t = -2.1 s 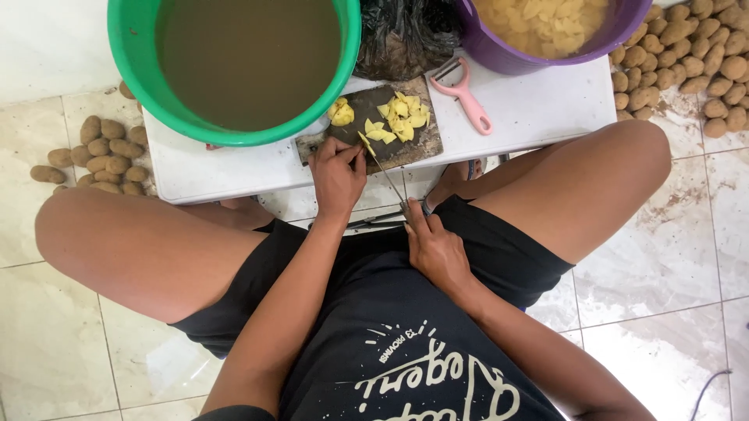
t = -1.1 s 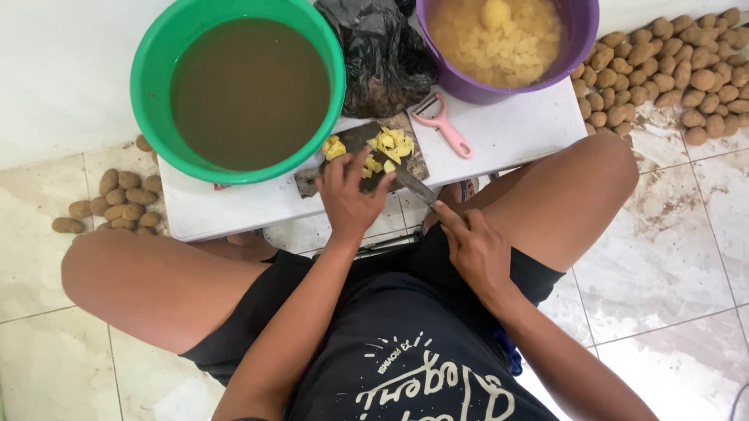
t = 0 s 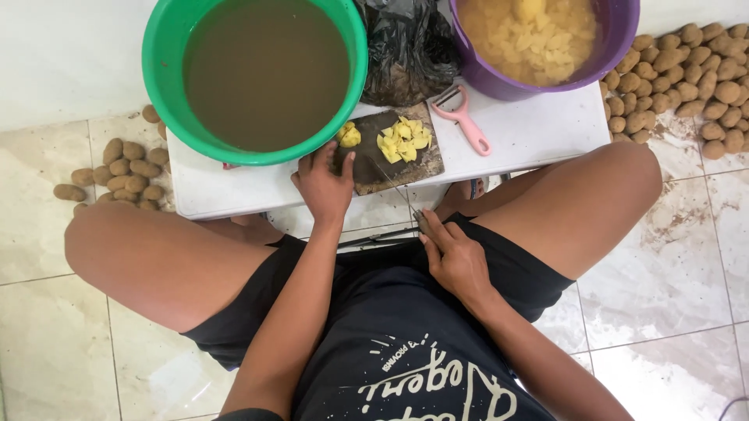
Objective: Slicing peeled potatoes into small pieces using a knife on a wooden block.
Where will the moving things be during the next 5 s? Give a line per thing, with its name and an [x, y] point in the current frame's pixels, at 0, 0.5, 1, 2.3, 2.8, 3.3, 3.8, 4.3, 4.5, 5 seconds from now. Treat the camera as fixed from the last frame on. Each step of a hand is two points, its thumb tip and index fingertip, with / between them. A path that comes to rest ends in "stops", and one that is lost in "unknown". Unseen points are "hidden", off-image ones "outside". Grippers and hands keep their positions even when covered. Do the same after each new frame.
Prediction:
peeled potato chunk: hidden [348, 146] [357, 155] [369, 168] [377, 167] [368, 166] [371, 163] [369, 166] stops
left hand: [353, 155]/[337, 147] [360, 155]/[347, 156] [361, 162]/[352, 156] [366, 171]/[368, 162] [380, 172]/[373, 163] [370, 170]/[366, 154] [378, 169]/[368, 154] [366, 176]/[366, 159] stops

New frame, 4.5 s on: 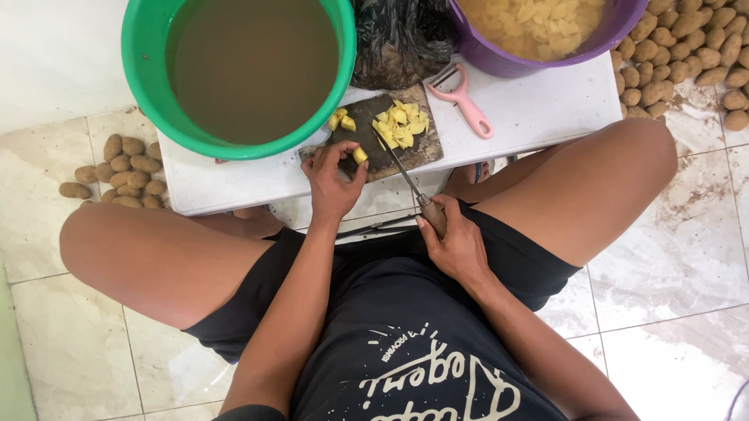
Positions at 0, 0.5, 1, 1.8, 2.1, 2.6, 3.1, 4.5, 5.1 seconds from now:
kitchen knife: [408, 179] [409, 184] [396, 189] [396, 188] [402, 184] [397, 188] stops
right hand: [423, 219]/[433, 200] [425, 218]/[432, 200] [414, 223]/[419, 199] [412, 224]/[416, 200] [416, 219]/[422, 197] [411, 225]/[417, 199] stops

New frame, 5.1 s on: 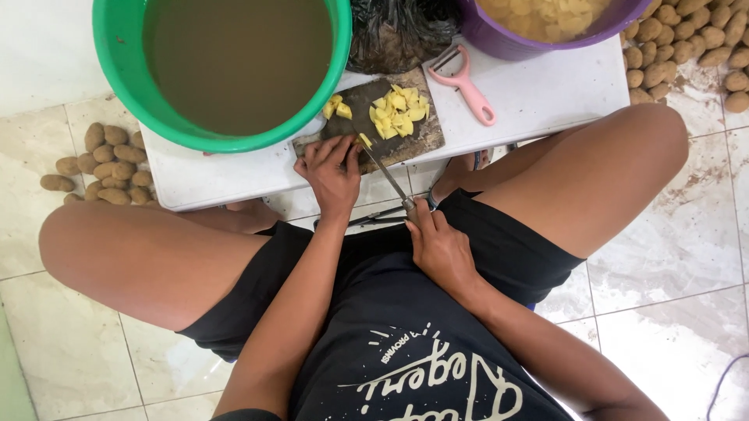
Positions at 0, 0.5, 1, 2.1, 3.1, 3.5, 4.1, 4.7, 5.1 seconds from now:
kitchen knife: [394, 185] [392, 184] [400, 183] [394, 180] [446, 166] [443, 191] [394, 182] stops
peeled potato chunk: [358, 143] [358, 143] [361, 141] [359, 141] [376, 137] [363, 142] [359, 142] stops
left hand: [355, 139]/[355, 132] [355, 140]/[355, 133] [360, 141]/[358, 132] [361, 141]/[358, 134] [392, 138]/[397, 122] [356, 146]/[352, 133] [357, 144]/[355, 135] stops
right hand: [409, 223]/[416, 196] [408, 221]/[415, 194] [411, 219]/[422, 194] [410, 215]/[416, 189] [474, 201]/[471, 180] [443, 213]/[453, 182] [409, 217]/[412, 189] stops

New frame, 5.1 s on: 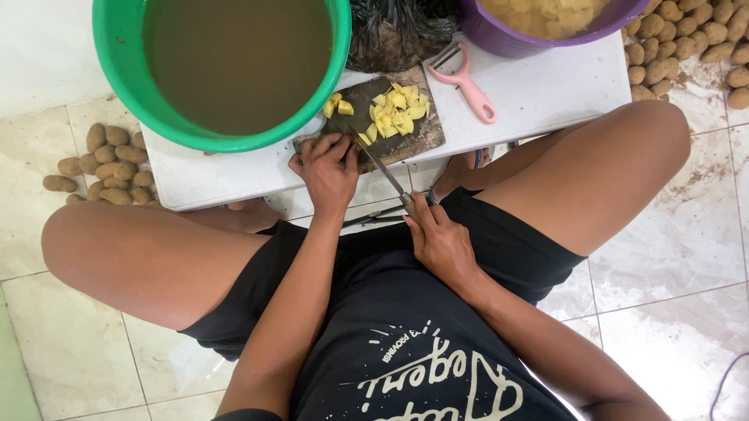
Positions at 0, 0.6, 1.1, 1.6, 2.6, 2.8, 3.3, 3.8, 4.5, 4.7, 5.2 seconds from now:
kitchen knife: [391, 180] [392, 175] [392, 179] [393, 180] [390, 173] [393, 175] [409, 175] [421, 170] [427, 178] [416, 187] [395, 185]
left hand: [354, 141]/[353, 136] [358, 138]/[356, 133] [357, 139]/[356, 134] [356, 140]/[356, 136] [356, 136]/[354, 130] [358, 136]/[356, 131] [362, 138]/[357, 133] [370, 154]/[387, 135] [358, 145]/[355, 136] stops
right hand: [409, 217]/[411, 189] [408, 210]/[411, 183] [406, 215]/[411, 186] [408, 214]/[411, 188] [403, 204]/[408, 177] [409, 211]/[414, 183] [429, 203]/[434, 185] [445, 200]/[438, 177] [449, 217]/[448, 187] [428, 222]/[432, 192] [408, 220]/[412, 191]

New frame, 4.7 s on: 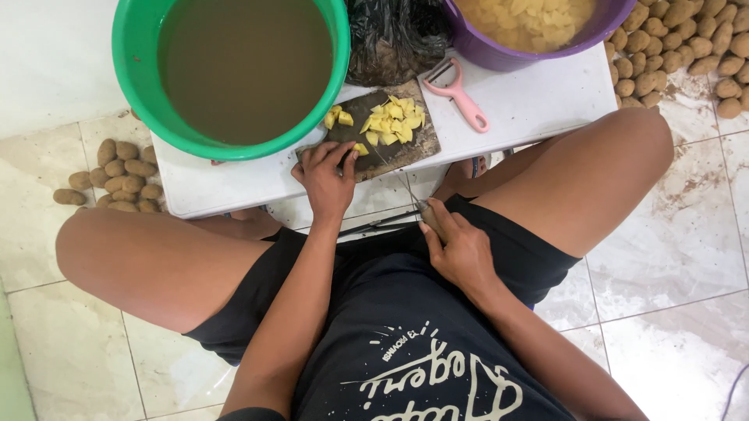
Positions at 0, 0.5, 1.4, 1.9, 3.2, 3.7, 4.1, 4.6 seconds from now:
kitchen knife: [412, 193] [392, 191] [392, 184] [389, 188] [397, 182] [400, 184] [407, 181] [391, 183]
right hand: [424, 227]/[428, 198] [405, 225]/[409, 197] [410, 221]/[411, 195] [407, 224]/[408, 195] [417, 217]/[423, 189] [419, 221]/[421, 192] [419, 215]/[423, 188] [407, 216]/[409, 188]

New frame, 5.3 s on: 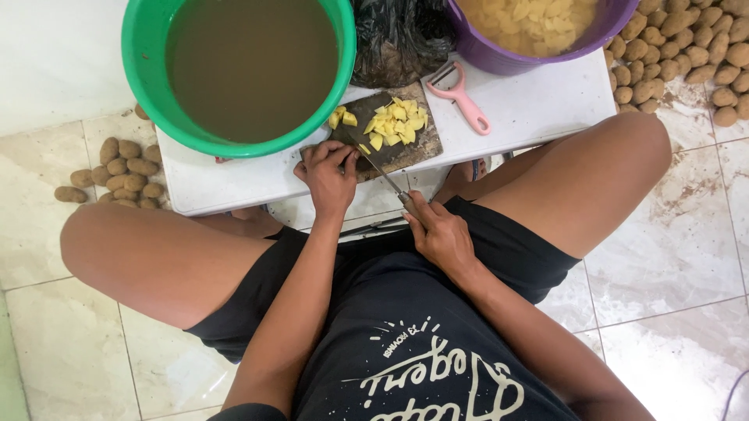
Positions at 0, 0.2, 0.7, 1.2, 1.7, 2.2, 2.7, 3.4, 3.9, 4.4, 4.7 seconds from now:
kitchen knife: [391, 182] [390, 183] [398, 178] [393, 190] [394, 183] [398, 187] [389, 184] [388, 181] [397, 187] [407, 183] [430, 174]
left hand: [356, 149]/[355, 148] [357, 150]/[356, 149] [358, 152]/[355, 153] [353, 151]/[354, 152] [358, 148]/[357, 149] [355, 147]/[355, 149] [350, 149]/[353, 150] [352, 153]/[353, 150] [355, 147]/[354, 147] [360, 151]/[356, 151] [385, 149]/[368, 141]
right hand: [406, 216]/[409, 190] [408, 215]/[410, 190] [414, 214]/[421, 190] [409, 220]/[410, 194] [410, 218]/[412, 191] [412, 217]/[415, 190] [410, 220]/[410, 194] [405, 215]/[407, 189] [411, 220]/[415, 193] [427, 217]/[434, 191] [449, 205]/[452, 178]

